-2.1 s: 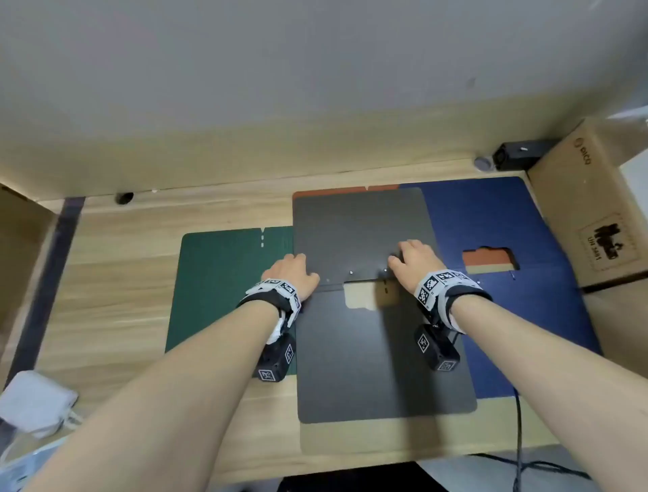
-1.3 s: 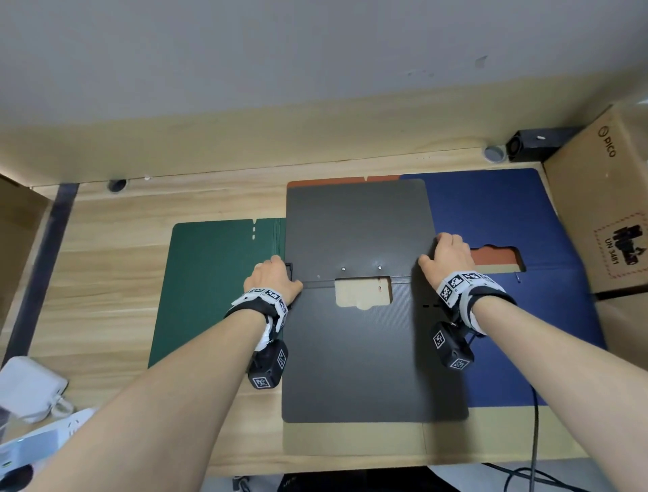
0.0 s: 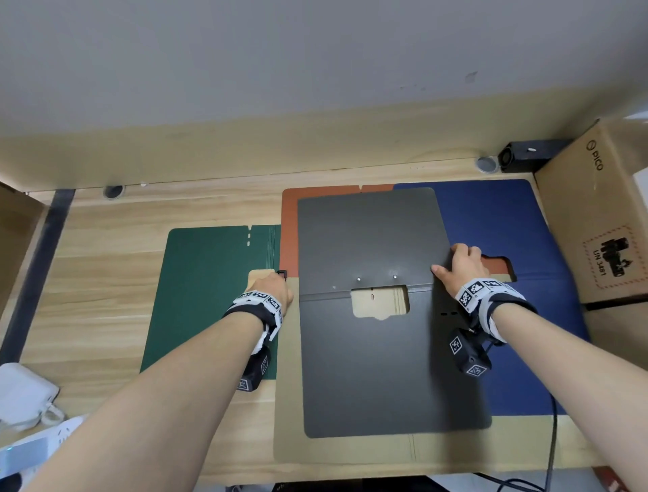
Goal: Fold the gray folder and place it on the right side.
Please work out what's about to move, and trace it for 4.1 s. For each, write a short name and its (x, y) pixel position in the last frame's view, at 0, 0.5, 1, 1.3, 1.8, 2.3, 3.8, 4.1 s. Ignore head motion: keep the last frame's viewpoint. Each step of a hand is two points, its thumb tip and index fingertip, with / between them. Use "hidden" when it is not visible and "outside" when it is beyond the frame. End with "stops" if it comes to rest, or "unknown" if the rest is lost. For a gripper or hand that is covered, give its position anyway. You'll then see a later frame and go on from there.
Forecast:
gray folder: (383, 304) (386, 309) (366, 309) (307, 299) (270, 196) (283, 227) (300, 298) (290, 294)
left hand: (278, 295)/(271, 293) (322, 289)/(302, 292) (301, 276)/(297, 281) (255, 230)/(252, 240) (186, 93)/(218, 91) (262, 257)/(286, 259) (192, 331)/(176, 322) (179, 316)/(167, 311)
right hand: (434, 268)/(455, 254) (441, 286)/(457, 271) (420, 285)/(434, 272) (379, 206)/(381, 182) (318, 135)/(353, 120) (353, 256)/(342, 241) (319, 337)/(322, 291) (318, 335)/(321, 289)

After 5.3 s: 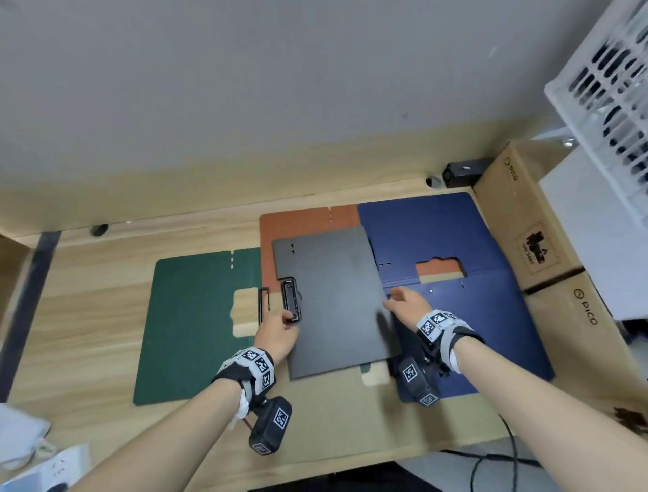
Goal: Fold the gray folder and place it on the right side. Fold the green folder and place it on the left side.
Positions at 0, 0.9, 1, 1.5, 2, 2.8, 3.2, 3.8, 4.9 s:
gray folder: (334, 300) (389, 291) stops
green folder: (200, 323) (200, 323) (200, 323) (203, 318) (209, 320) (199, 319) (194, 322) (189, 319) (152, 291)
left hand: (292, 329)/(294, 318) (346, 324)/(349, 311) (342, 323)/(346, 310) (258, 316)/(255, 311) (267, 301)/(256, 309) (236, 303)/(223, 324) (133, 335)/(120, 328) (105, 340)/(108, 343) (117, 268)/(128, 260)
right hand: (383, 304)/(388, 297) (425, 306)/(434, 294) (424, 307)/(441, 288) (327, 317)/(334, 284) (305, 315)/(308, 285) (300, 314)/(308, 285) (264, 335)/(259, 306) (240, 344)/(230, 311) (210, 273)/(212, 290)

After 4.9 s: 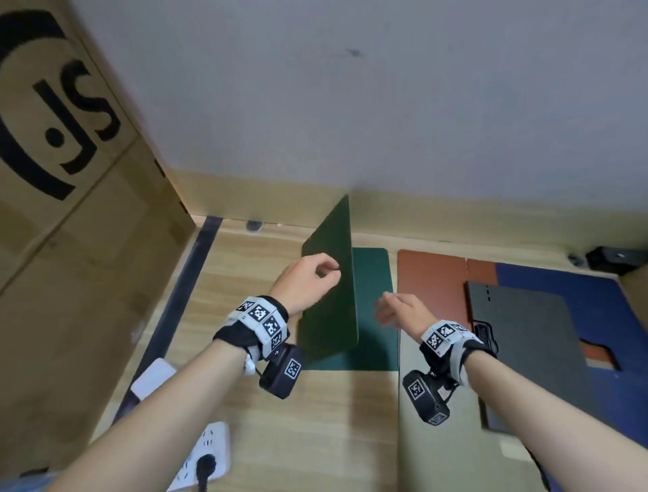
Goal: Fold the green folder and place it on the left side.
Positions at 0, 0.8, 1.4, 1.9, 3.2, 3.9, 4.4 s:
gray folder: (532, 350) (532, 350) (532, 350) (532, 350) (492, 419) hidden hidden
green folder: (346, 299) (335, 304) (381, 293) (505, 326) (497, 346) (361, 301) (337, 287)
left hand: (338, 272)/(339, 267) (298, 328)/(294, 328) (333, 308)/(326, 298) (465, 348)/(454, 338) (466, 370)/(455, 354) (319, 328)/(314, 307) (294, 312)/(286, 294)
right hand: (386, 296)/(378, 311) (367, 331)/(377, 331) (412, 328)/(423, 324) (559, 359)/(575, 356) (554, 378)/(570, 375) (398, 323)/(413, 314) (371, 313)/(379, 300)

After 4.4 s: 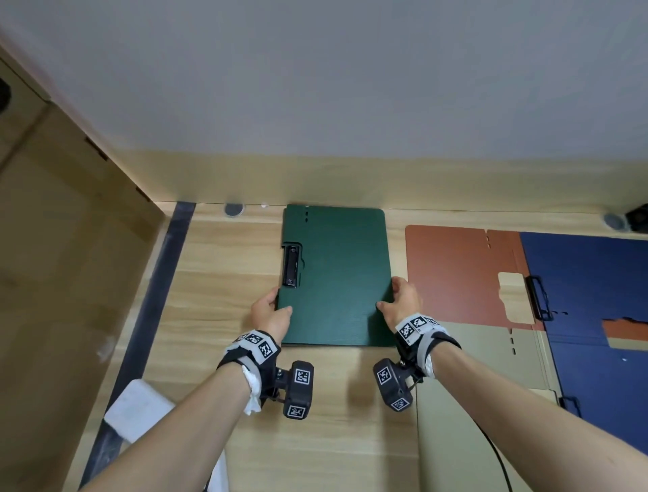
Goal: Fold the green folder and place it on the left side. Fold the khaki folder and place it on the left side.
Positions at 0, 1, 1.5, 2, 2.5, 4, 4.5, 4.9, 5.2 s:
khaki folder: (486, 411) (486, 411) (486, 411) (486, 411) (482, 410) (463, 407) (466, 413) (471, 413) (437, 396)
left hand: (287, 312)/(276, 290) (313, 301)/(299, 273) (457, 342)/(457, 323) (574, 421)/(563, 420) (598, 428)/(560, 424) (424, 403)/(406, 389) (433, 399)/(422, 403) (422, 392)/(427, 392) (364, 380)/(361, 384)
right hand: (377, 305)/(385, 289) (438, 307)/(435, 290) (581, 372)/(567, 356) (623, 373)/(617, 349) (606, 363)/(613, 350) (579, 410)/(581, 398) (584, 420)/(559, 397) (585, 421)/(565, 403) (547, 411)/(521, 386)

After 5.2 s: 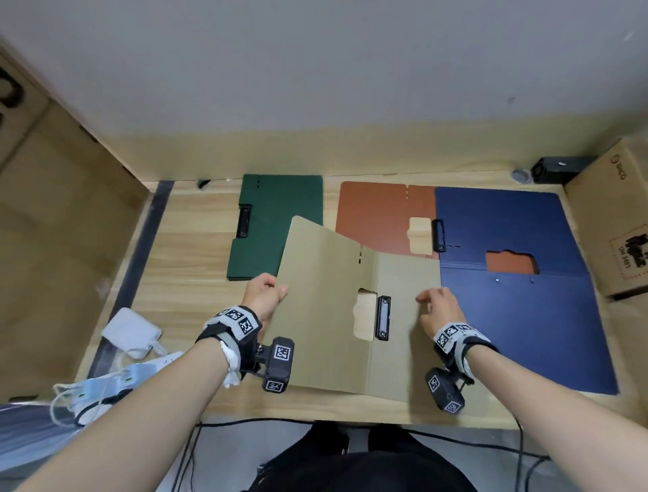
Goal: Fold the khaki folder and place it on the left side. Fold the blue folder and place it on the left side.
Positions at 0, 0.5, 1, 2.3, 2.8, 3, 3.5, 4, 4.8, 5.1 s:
khaki folder: (359, 317) (320, 305) (363, 312) (360, 300) (294, 241) (280, 231) (277, 222) stops
orange-brown folder: (388, 217) (388, 217) (388, 217) (388, 217) (388, 217) (388, 217) (388, 217) (388, 217) (388, 217) (390, 240)
left hand: (285, 291)/(281, 292) (252, 274)/(242, 273) (360, 256)/(353, 276) (319, 273)/(321, 276) (256, 239)/(254, 222) (240, 236)/(249, 218) (239, 221)/(242, 214) (242, 223)/(241, 213) (356, 277)/(363, 255) (355, 297)/(362, 273)
right hand: (434, 316)/(420, 302) (368, 299)/(365, 280) (403, 244)/(389, 261) (394, 289)/(405, 276) (331, 236)/(343, 230) (314, 226)/(330, 220) (307, 225)/(323, 217) (311, 226)/(328, 215) (443, 275)/(457, 257) (471, 278)/(487, 263)

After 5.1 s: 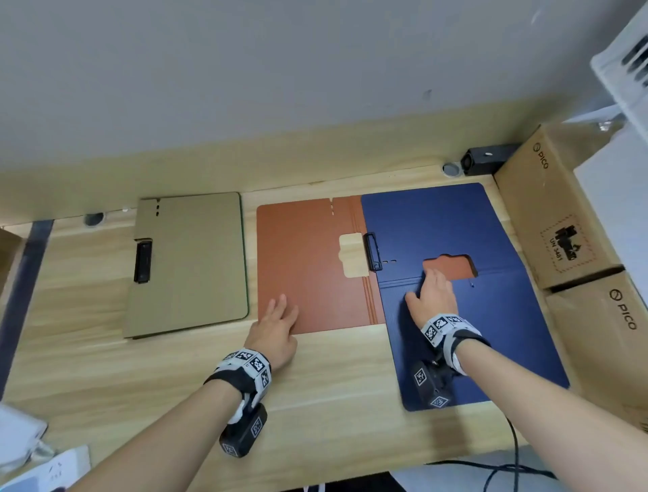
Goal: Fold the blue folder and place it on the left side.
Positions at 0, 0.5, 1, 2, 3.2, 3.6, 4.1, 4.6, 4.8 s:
blue folder: (456, 284) (446, 291) (444, 302) (383, 286) (357, 230) (360, 220) (309, 321) (310, 343) (309, 340)
orange-brown folder: (319, 264) (320, 272) (319, 266) (363, 226) stops
left hand: (288, 337)/(295, 305) (319, 302)/(312, 306) (379, 251)/(363, 264) (308, 305)/(319, 257) (281, 244)/(296, 250) (270, 155)/(265, 158) (210, 255)/(200, 261) (189, 290)/(190, 269) (170, 309)/(175, 289)
right hand: (411, 293)/(426, 273) (410, 277)/(426, 280) (411, 275)/(426, 274) (363, 306)/(372, 291) (404, 261)/(399, 246) (414, 149)/(404, 148) (313, 235)/(311, 237) (293, 257)/(293, 251) (296, 271)/(292, 262)

